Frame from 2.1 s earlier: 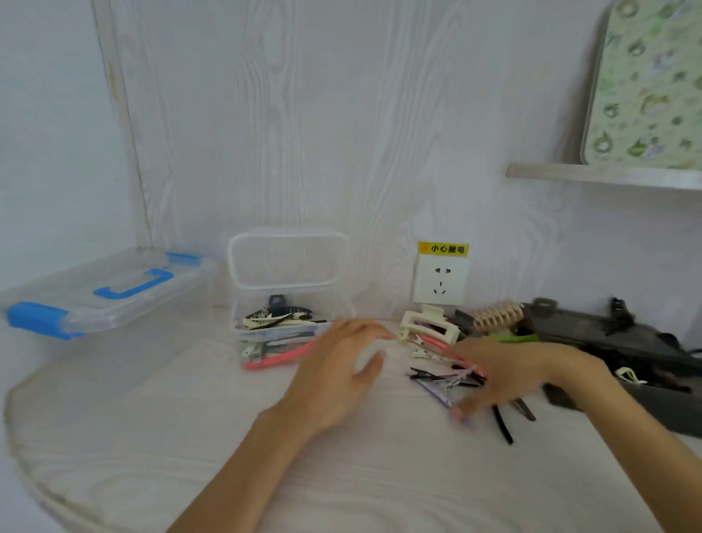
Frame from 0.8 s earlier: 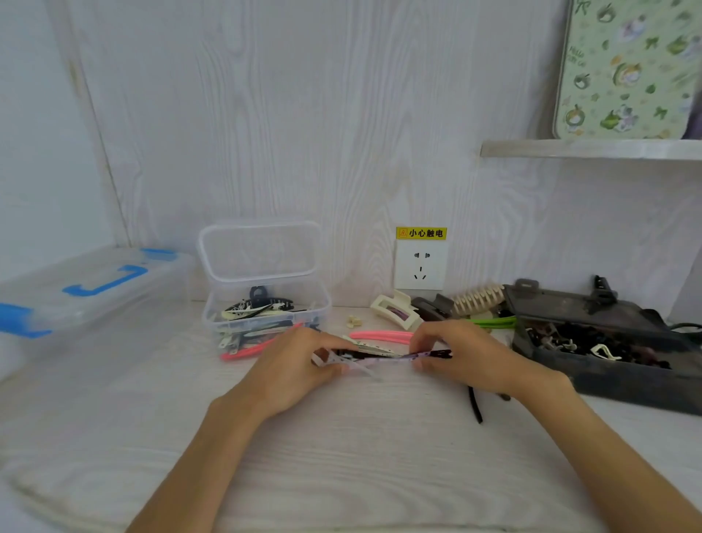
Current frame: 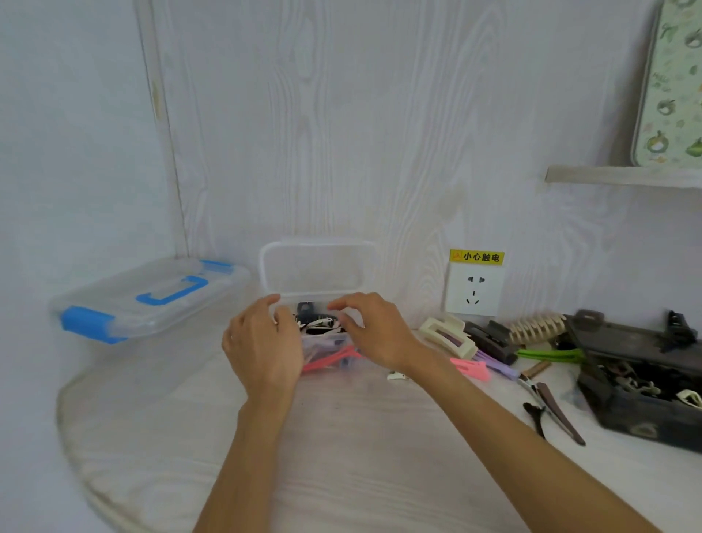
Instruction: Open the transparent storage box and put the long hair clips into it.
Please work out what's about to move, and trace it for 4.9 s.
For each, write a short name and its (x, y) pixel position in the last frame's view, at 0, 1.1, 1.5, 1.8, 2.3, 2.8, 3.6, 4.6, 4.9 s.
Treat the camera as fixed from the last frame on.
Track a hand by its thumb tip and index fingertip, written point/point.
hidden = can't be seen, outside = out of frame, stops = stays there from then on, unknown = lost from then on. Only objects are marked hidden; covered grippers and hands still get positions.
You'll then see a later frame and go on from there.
coral pink and white long clips bunch: (469, 368) (437, 386) (421, 391) (429, 377) (334, 299) (325, 330) stops
long black hair clip: (536, 420) (536, 420) (536, 420) (536, 420) (536, 420) (536, 420) (487, 409) (449, 408) (387, 318)
long dark brown hair clip: (557, 411) (557, 411) (557, 411) (557, 411) (557, 411) (557, 411) (536, 398) (473, 407) (415, 315)
left hand: (272, 308)/(275, 294) (414, 392)/(410, 374) (406, 400)/(402, 385) (388, 388)/(390, 380) (285, 318)/(287, 302) (380, 329)/(395, 312) (468, 417)/(472, 406) (463, 414)/(464, 397) (392, 322)/(398, 307)
right hand: (340, 307)/(326, 303) (434, 392)/(423, 384) (422, 398)/(419, 392) (433, 385)/(441, 394) (348, 302)/(339, 294) (516, 342)/(495, 340) (512, 400)/(498, 379) (461, 413)/(461, 401) (405, 320)/(400, 311)

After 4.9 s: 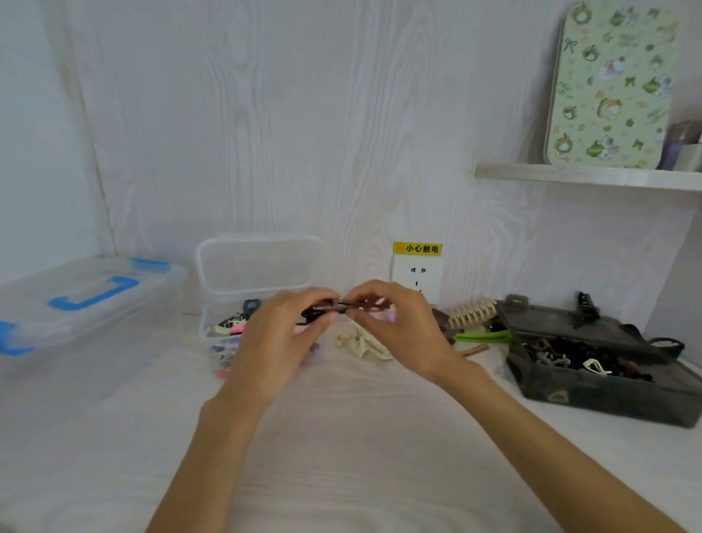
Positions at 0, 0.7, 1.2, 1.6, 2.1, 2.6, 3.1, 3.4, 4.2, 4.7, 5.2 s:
long dark brown hair clip: (356, 306) (252, 325) (252, 325) (252, 325) (252, 325) (252, 325) (252, 325) (252, 325) (252, 325) (252, 325) hidden
wide purple long hair clip: (414, 333) (414, 333) (414, 333) (414, 333) (412, 330) (423, 362) (407, 365) (409, 380) (401, 377) (390, 371) (281, 303)
thin lilac hair clip: (442, 363) (442, 363) (442, 363) (436, 382) (407, 361) (425, 378) (406, 375) (398, 386) (381, 385) (381, 408) (380, 432)
slim tan hair clip: (474, 351) hidden hidden (464, 353) (440, 390) (440, 390) (434, 402) (426, 397) (397, 395) (379, 382) hidden
left hand: (335, 314)/(341, 299) (372, 343)/(391, 331) (400, 374)/(429, 370) (471, 381)/(431, 355) (393, 358)/(403, 345) (424, 393)/(413, 333) (405, 397)/(401, 334) (383, 347)/(394, 325) (410, 411)/(390, 370) (388, 386)/(375, 368) (265, 307)/(251, 276)
right hand: (349, 311)/(343, 303) (463, 338)/(451, 328) (459, 370)/(448, 337) (475, 372)/(462, 359) (428, 354)/(408, 345) (447, 368)/(416, 356) (399, 403)/(397, 359) (413, 396)/(392, 372) (408, 394)/(392, 373) (388, 384)/(397, 383) (285, 309)/(282, 297)

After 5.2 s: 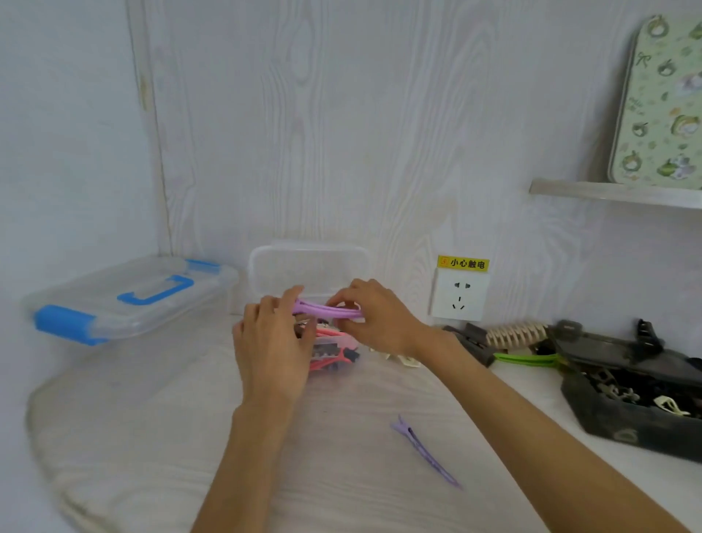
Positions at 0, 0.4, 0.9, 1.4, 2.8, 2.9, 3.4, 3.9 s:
wide purple long hair clip: (327, 311) (311, 332) stops
thin lilac hair clip: (423, 451) (423, 451) (388, 336) hidden hidden hidden hidden hidden
long green hair clip: (526, 358) (526, 358) (526, 358) (526, 358) (526, 360) (516, 369) (494, 359) (395, 310)
left hand: (311, 314)/(300, 282) (389, 376)/(403, 358) (377, 335)/(383, 332) (322, 316)/(327, 306) (524, 368)/(512, 351) (515, 365)/(502, 356) (501, 352)/(495, 348) (387, 313)/(390, 311)
right hand: (330, 317)/(327, 304) (396, 399)/(406, 389) (412, 351)/(405, 338) (475, 360)/(458, 343) (572, 386)/(555, 353) (559, 381)/(545, 355) (546, 368)/(531, 327) (468, 368)/(459, 318)

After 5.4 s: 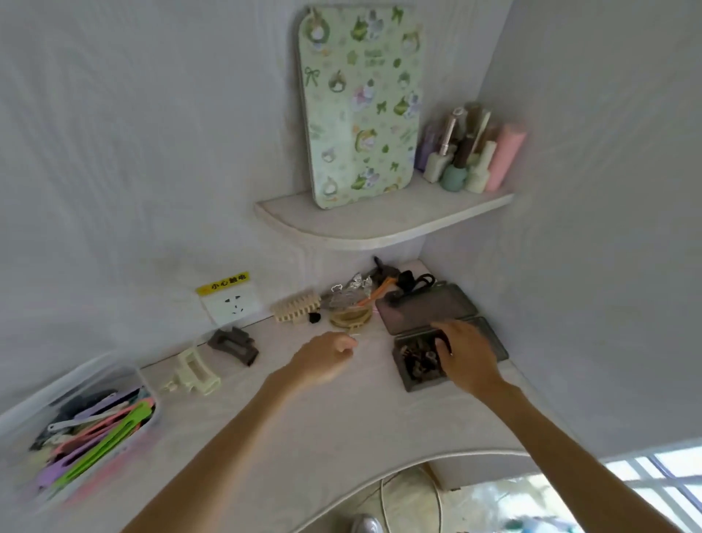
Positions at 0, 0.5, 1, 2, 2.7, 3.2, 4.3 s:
smoky gray hinged box of small clips: (441, 349) (443, 361) (445, 410) (440, 404) stops
long orange hair clip: (378, 292) (378, 292) (378, 292) (378, 292) (385, 286) (337, 320) (88, 425)
long light pink hair clip: (380, 311) (380, 311) (380, 311) (363, 311) (423, 315) (375, 309) (78, 426)
slim white patterned hair clip: hidden hidden (438, 313) hidden (430, 310) (388, 305) hidden
left hand: (350, 348)/(356, 342) (390, 362)/(388, 350) (400, 374)/(397, 371) (343, 328)/(346, 331) (373, 295)/(372, 290) (328, 325)/(326, 325) (36, 467)/(55, 467)
right hand: (439, 339)/(433, 323) (468, 331)/(445, 327) (458, 328)/(444, 326) (379, 305)/(371, 296) (437, 305)/(425, 302) (391, 305)/(380, 299) (112, 422)/(100, 405)

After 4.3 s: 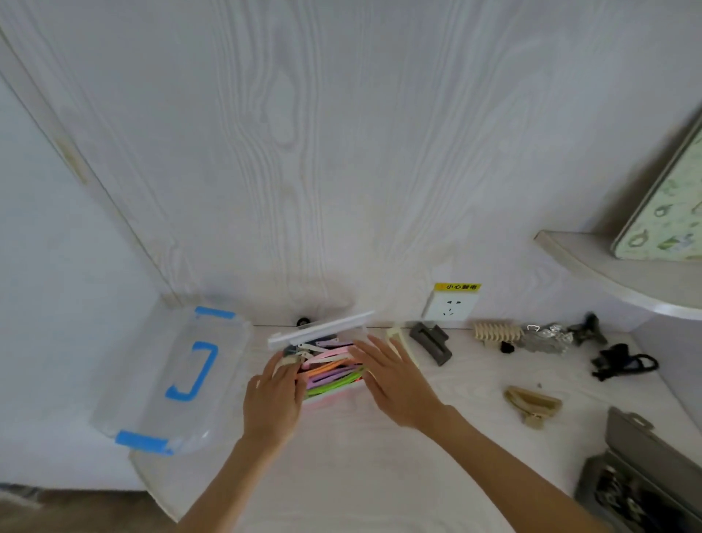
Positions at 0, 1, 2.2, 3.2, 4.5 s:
long light pink hair clip: (329, 355) (317, 366) (348, 359) stops
small cream claw clip: hidden hidden hidden (513, 359) (651, 480)
small black claw clip: (507, 347) (507, 347) (507, 347) (575, 362) outside
left hand: (305, 372)/(299, 376) (312, 391)/(298, 385) (406, 363)/(405, 356) (529, 358)/(530, 355) (684, 499)/(673, 473)
right hand: (364, 365)/(349, 346) (344, 361)/(335, 356) (477, 370)/(458, 349) (577, 362)/(566, 356) outside

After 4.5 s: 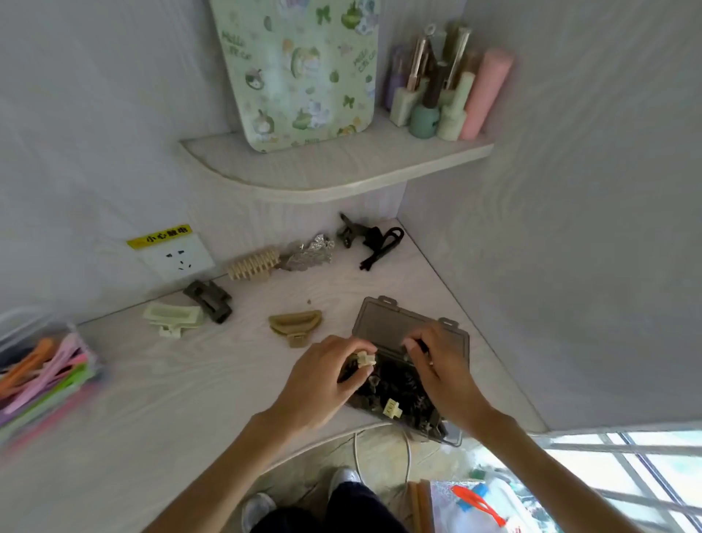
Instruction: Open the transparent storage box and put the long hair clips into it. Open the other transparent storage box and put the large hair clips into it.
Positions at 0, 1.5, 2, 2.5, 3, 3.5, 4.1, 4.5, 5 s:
clear storage box with blue latches: outside outside outside outside outside (205, 388) (201, 389) (188, 398) (183, 397)
clear lid with blue handle: outside outside outside outside outside (203, 372) (200, 371) (187, 377) (28, 490)
left hand: (376, 367)/(376, 345) outside outside outside outside (108, 408)/(106, 396) (121, 402)/(115, 420) (89, 418)/(87, 420) outside
right hand: (404, 342)/(403, 351) (79, 393)/(59, 398) outside outside (8, 463)/(64, 455) (249, 336)/(262, 336) (248, 340)/(257, 341) (248, 345)/(249, 325) (180, 409)/(172, 395)

